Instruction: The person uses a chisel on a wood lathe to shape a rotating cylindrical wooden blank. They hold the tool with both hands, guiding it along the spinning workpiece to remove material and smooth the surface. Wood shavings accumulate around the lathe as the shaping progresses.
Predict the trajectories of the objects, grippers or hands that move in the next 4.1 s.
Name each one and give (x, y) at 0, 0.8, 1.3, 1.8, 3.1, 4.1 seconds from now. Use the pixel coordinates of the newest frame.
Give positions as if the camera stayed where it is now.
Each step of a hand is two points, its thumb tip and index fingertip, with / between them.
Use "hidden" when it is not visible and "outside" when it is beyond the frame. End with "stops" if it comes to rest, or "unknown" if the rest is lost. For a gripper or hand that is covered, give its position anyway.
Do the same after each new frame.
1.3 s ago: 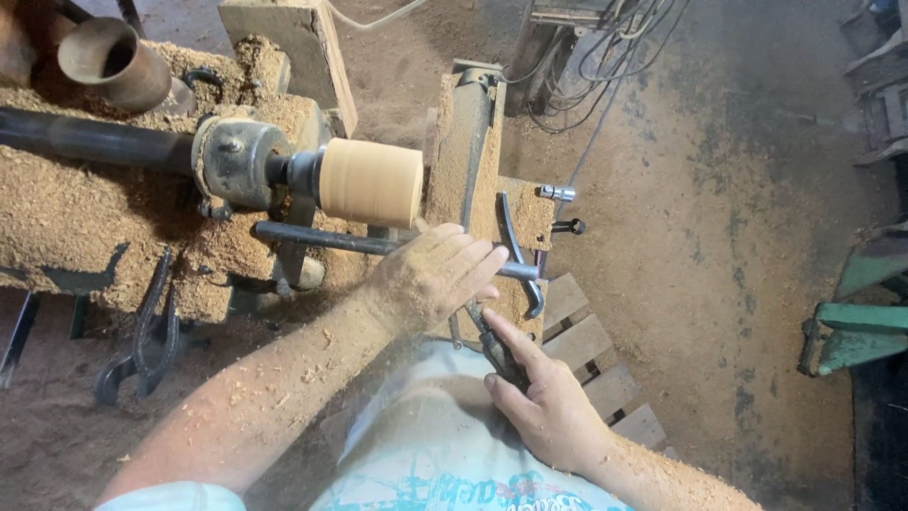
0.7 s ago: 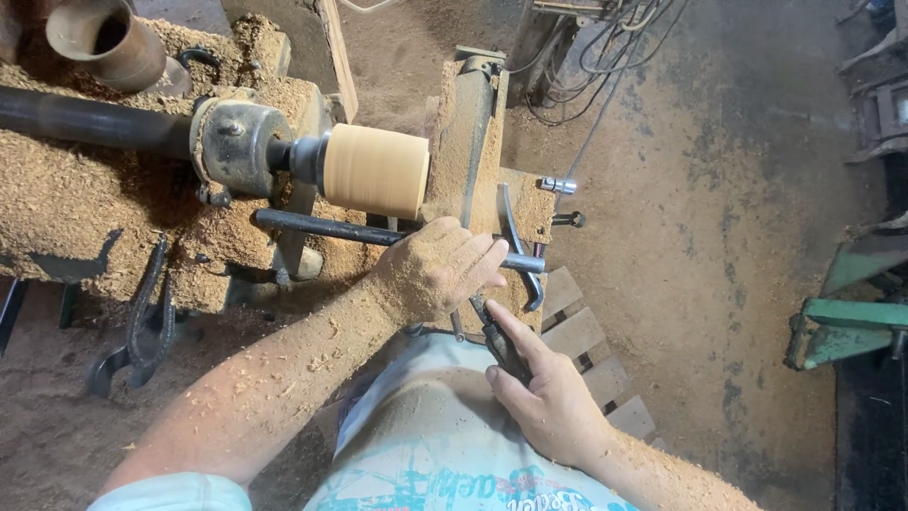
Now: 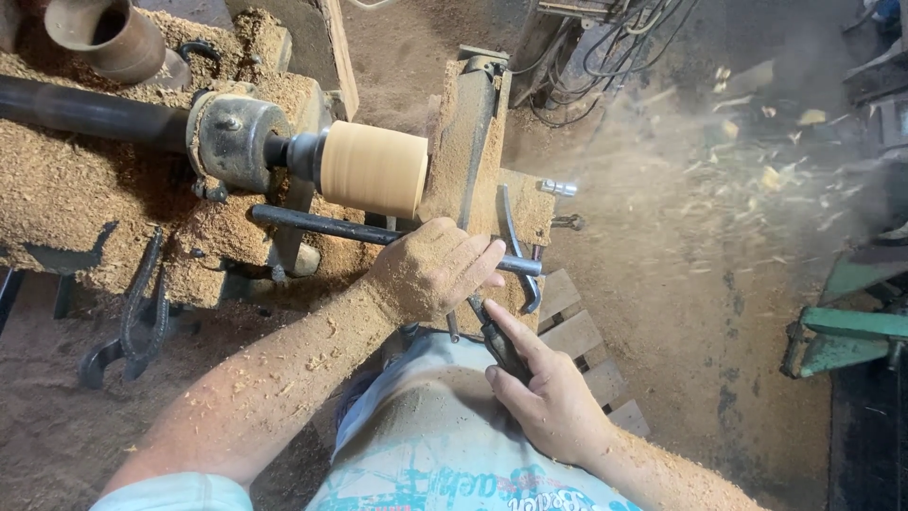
left hand: (509, 282)/(503, 247) (505, 292)/(500, 257) (506, 312)/(500, 265) (510, 308)/(497, 260) (510, 291)/(504, 250) (505, 286)/(501, 250)
right hand: (496, 370)/(487, 301) (495, 379)/(487, 309) (495, 390)/(484, 315) (495, 389)/(483, 314) (494, 377)/(483, 304) (478, 378)/(477, 304)

